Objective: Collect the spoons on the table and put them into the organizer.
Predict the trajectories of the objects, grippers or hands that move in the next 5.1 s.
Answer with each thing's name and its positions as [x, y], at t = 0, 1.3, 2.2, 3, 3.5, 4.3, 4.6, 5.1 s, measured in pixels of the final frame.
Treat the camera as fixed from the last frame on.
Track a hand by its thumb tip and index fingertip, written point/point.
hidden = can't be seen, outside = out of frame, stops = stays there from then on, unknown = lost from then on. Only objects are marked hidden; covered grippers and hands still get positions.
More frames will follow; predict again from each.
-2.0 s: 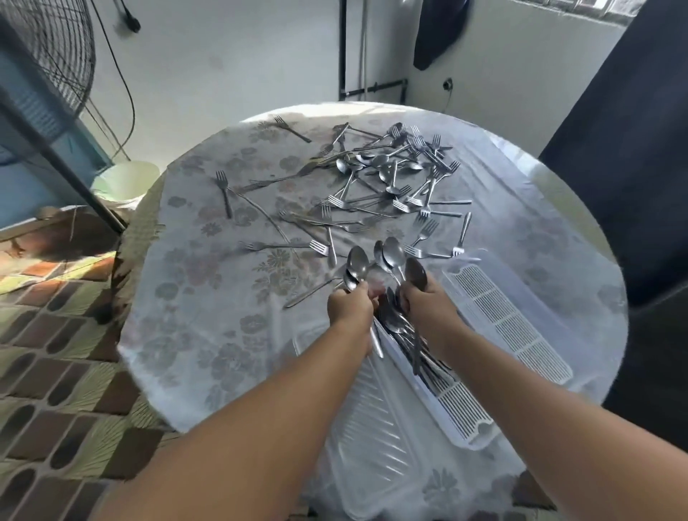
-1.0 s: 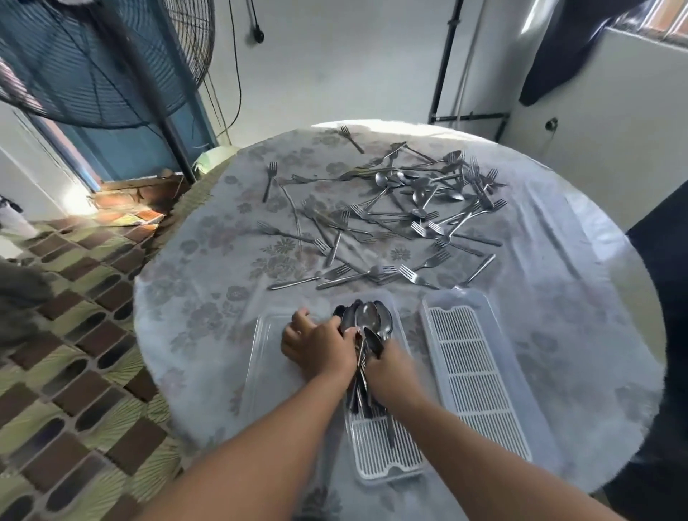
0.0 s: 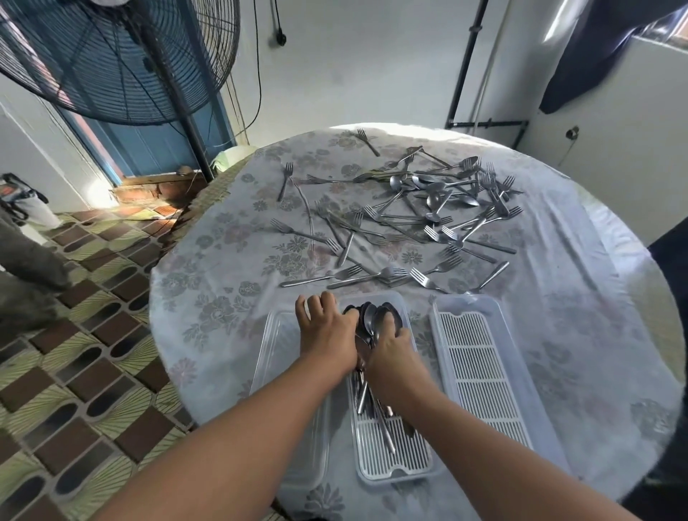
bunch of steel spoons: [381, 360] [378, 357] [380, 358] [368, 358] [383, 359] [378, 339] stops
left hand: [356, 350]/[351, 323] [380, 358]/[368, 322] [378, 354]/[374, 325] [350, 327]/[340, 317] [366, 312]/[362, 305] [496, 259]/[494, 265] [509, 230]/[506, 236] [500, 203]/[499, 206]
right hand: [371, 354]/[388, 313] [387, 338]/[399, 319] [391, 337]/[393, 318] [356, 307]/[358, 313] [382, 302]/[393, 298] [524, 264]/[521, 267] [534, 232]/[529, 238] [518, 205]/[516, 205]

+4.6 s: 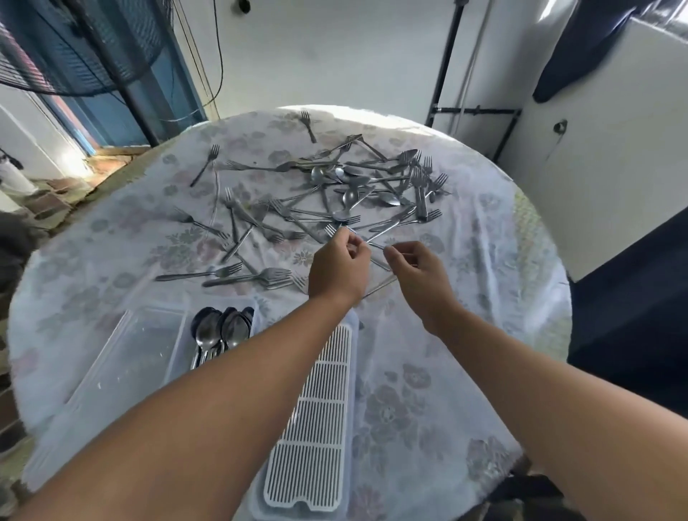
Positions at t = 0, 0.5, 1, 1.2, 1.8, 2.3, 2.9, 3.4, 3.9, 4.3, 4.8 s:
bunch of steel spoons: hidden [348, 199] [348, 199] [348, 199] [319, 182] [335, 204] [337, 190] [322, 202] [322, 190] [317, 207] [269, 247]
bunch of steel spoons: hidden [387, 195] [387, 195] [388, 197] [391, 166] [376, 187] [377, 180] [369, 182] [359, 178] [358, 172] [312, 218]
left hand: [362, 241]/[361, 248] [379, 208]/[380, 211] [350, 199]/[351, 203] [348, 208]/[337, 205] [317, 168]/[317, 172] [348, 205]/[330, 204] [340, 189]/[335, 191] [328, 204]/[319, 208] [338, 189]/[330, 200] [320, 196]/[324, 196] [278, 234]/[281, 244]
right hand: [389, 246]/[390, 251] [403, 211]/[405, 211] [388, 193]/[389, 192] [387, 204]/[391, 196] [390, 161]/[392, 165] [362, 181]/[372, 178] [382, 179]/[382, 179] [367, 181]/[367, 179] [363, 180]/[363, 186] [358, 175]/[351, 185] [305, 224]/[301, 237]

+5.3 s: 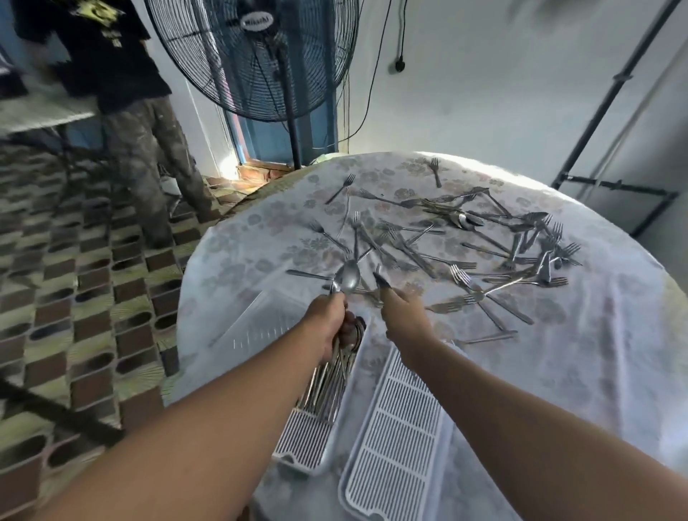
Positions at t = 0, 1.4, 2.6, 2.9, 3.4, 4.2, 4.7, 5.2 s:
bunch of steel spoons: [341, 301] [318, 344] [316, 357] [310, 366] [317, 367] [323, 362] [308, 365] [311, 369]
bunch of steel spoons: [389, 292] [335, 349] [332, 361] [328, 370] [335, 371] [338, 363] [334, 371] [334, 372]
left hand: [343, 305]/[350, 309] [321, 323]/[313, 326] [332, 363]/[324, 340] [302, 343]/[313, 322] [316, 375]/[320, 334] [328, 353]/[321, 355] [314, 358]/[300, 342] [326, 355]/[309, 337]
right hand: [385, 296]/[381, 307] [340, 331]/[344, 335] [331, 330]/[348, 320] [315, 340]/[327, 329] [345, 343]/[358, 325] [350, 304]/[359, 297] [338, 330]/[350, 320] [352, 327]/[364, 326]

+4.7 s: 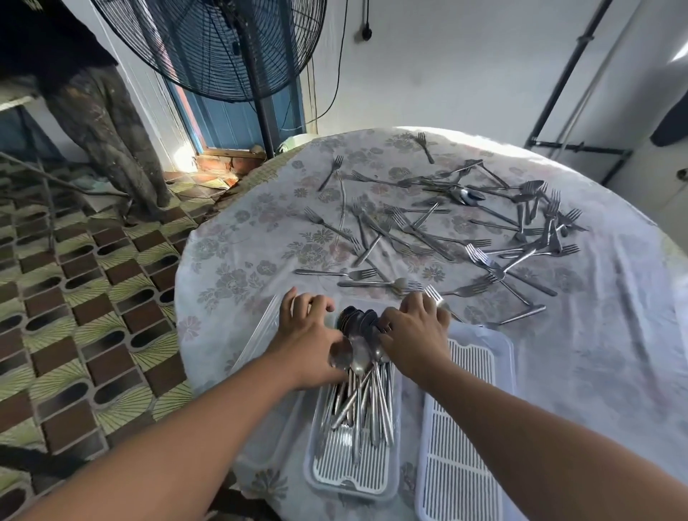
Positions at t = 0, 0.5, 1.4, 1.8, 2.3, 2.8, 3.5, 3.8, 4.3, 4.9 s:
bunch of steel spoons: [354, 376] [353, 378] [362, 375] [365, 375] [354, 375] [356, 376] [364, 376] [362, 375] [363, 377] [379, 339]
bunch of steel spoons: [376, 376] [376, 376] [382, 376] [383, 375] [378, 374] [377, 376] [381, 376] [381, 375] [381, 378] [397, 330]
left hand: [361, 368]/[336, 350] [369, 361]/[342, 342] [374, 350]/[358, 349] [371, 345]/[359, 337] [353, 362]/[336, 353] [366, 348]/[360, 311] [372, 349]/[357, 355] [379, 357]/[364, 336] [370, 330]/[364, 327] [480, 273]/[474, 281]
right hand: [374, 331]/[383, 317] [388, 326]/[399, 321] [391, 320]/[398, 317] [394, 330]/[396, 307] [377, 326]/[379, 313] [384, 318]/[382, 310] [386, 332]/[396, 317] [380, 331]/[379, 319] [382, 320]/[390, 306] [501, 284]/[502, 278]

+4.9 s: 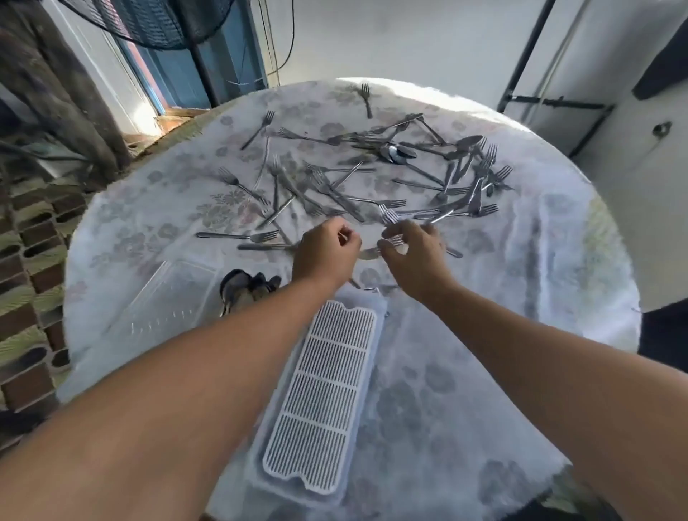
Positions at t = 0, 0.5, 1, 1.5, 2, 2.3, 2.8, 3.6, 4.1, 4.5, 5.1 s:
pair of steel spoons: hidden hidden hidden hidden hidden [402, 166] [402, 166] [398, 168] [390, 156] [382, 138] [374, 144]
bunch of steel spoons: [409, 163] [409, 163] [409, 163] [413, 166] [420, 152] [424, 151] [425, 153] [422, 165] [421, 152] [431, 147] [430, 151]
left hand: [354, 233]/[350, 241] [407, 168]/[403, 177] [417, 153]/[412, 161] [387, 156]/[386, 149] [385, 150]/[384, 146] [398, 153]/[389, 144] [389, 157]/[391, 146] [408, 177]/[394, 173] [395, 159]/[388, 163] [386, 140]/[383, 150] [378, 146]/[382, 154]
right hand: [380, 244]/[385, 238] [430, 179]/[432, 183] [432, 165]/[435, 161] [422, 173]/[424, 163] [429, 157]/[432, 157] [438, 152]/[436, 151] [443, 157]/[438, 154] [433, 164]/[427, 160] [432, 151]/[427, 148] [430, 147]/[430, 143] [428, 149]/[435, 149]

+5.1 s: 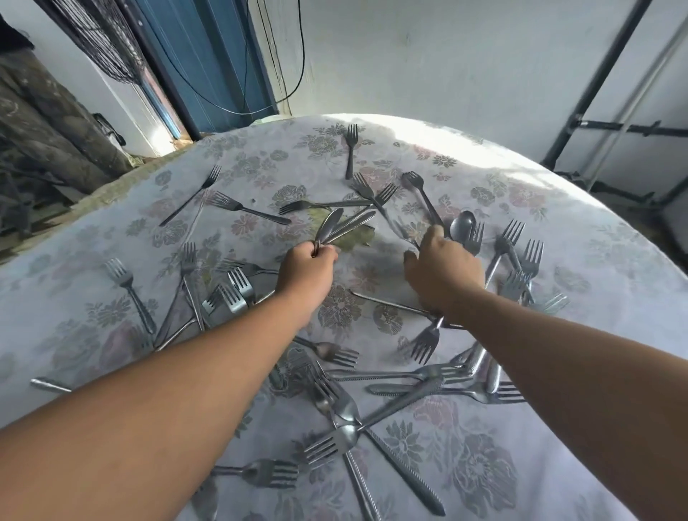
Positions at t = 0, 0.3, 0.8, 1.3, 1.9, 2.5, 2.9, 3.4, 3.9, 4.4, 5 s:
pair of steel spoons: [320, 243] [317, 247] [312, 259] [333, 256] [310, 251] [312, 279] [281, 269] [152, 365] outside outside outside
bunch of steel spoons: [421, 249] [431, 246] [441, 243] [455, 242] [398, 246] [375, 248] [371, 249] [275, 398] outside outside outside
left hand: [328, 245]/[337, 257] [325, 251]/[332, 265] [322, 261]/[328, 273] [344, 258]/[343, 276] [313, 252]/[324, 272] [280, 290]/[280, 279] [270, 265]/[269, 284] [175, 386]/[179, 410] outside outside outside
right hand: [417, 248]/[430, 247] [423, 247]/[450, 253] [440, 257]/[450, 266] [453, 259]/[461, 266] [407, 261]/[413, 270] [370, 257]/[376, 267] [369, 257]/[368, 265] [275, 395]/[264, 425] outside outside outside

